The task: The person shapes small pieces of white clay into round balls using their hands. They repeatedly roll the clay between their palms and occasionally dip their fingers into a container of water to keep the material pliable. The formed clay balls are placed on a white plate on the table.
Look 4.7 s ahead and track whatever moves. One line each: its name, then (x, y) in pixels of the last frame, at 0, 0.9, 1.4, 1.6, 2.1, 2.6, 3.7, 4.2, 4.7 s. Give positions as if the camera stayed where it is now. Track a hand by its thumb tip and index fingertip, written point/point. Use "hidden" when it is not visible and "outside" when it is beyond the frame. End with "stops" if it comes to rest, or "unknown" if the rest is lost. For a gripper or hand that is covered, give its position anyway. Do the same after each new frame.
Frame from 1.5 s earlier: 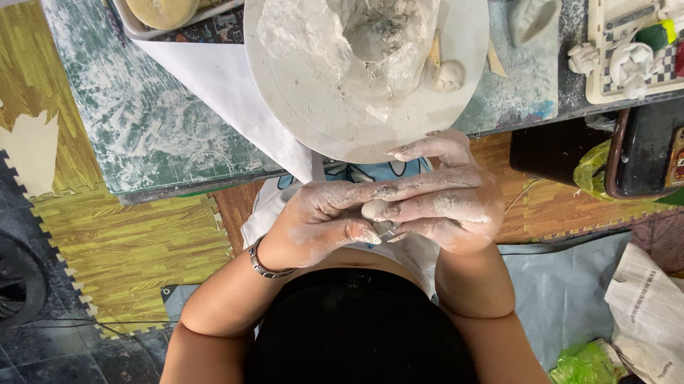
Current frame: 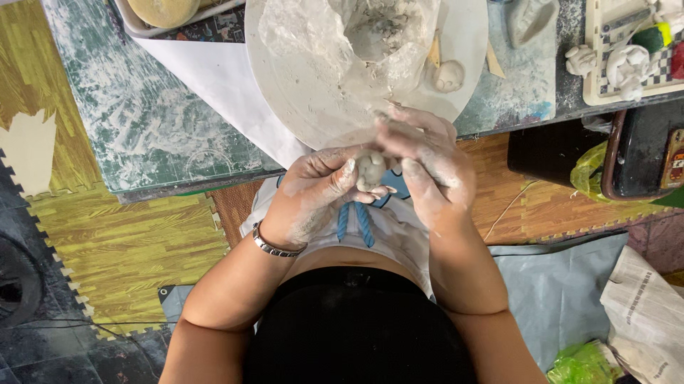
small clay ball: (370, 171) (375, 173) (376, 193) (373, 188) hidden hidden (340, 128) stops
left hand: (344, 172)/(373, 162) (354, 168)/(381, 154) (368, 212)/(388, 165) (368, 214)/(387, 164) (339, 162)/(341, 117) (347, 165)/(344, 110) (306, 102)/(310, 74) (312, 108)/(320, 78) (311, 106)/(308, 64)
right hand: (406, 160)/(398, 142) (380, 170)/(379, 148) (396, 218)/(387, 179) (394, 225)/(387, 183) (432, 174)/(438, 119) (436, 113)/(441, 89) (385, 46)/(402, 33) (387, 36)/(408, 21) (394, 39)/(412, 29)

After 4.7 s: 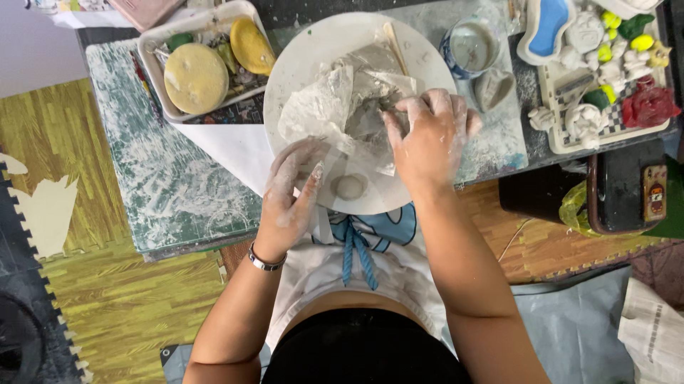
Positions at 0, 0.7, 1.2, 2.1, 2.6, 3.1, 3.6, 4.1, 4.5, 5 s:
long wooden sculpting tool: (398, 55) (398, 55) (398, 55) (447, 76) (429, 114) (420, 107) (420, 103) (420, 106) (402, 105) (419, 123)
left hand: (323, 173)/(319, 143) (335, 171)/(336, 144) (354, 136)/(357, 86) (376, 132)/(379, 77) (376, 133)/(378, 77) (374, 131)/(382, 78) (370, 130)/(381, 76) (368, 132)/(379, 79) (367, 132)/(374, 72) (367, 139)/(374, 69)
right hand: (385, 116)/(399, 109) (392, 108)/(405, 101) (463, 107)/(472, 91) (451, 76)/(447, 31) (415, 99)/(418, 107) (413, 100)/(418, 107) (403, 98)/(411, 100) (400, 87)/(401, 91) (384, 90)/(392, 89) (388, 108)/(409, 108)

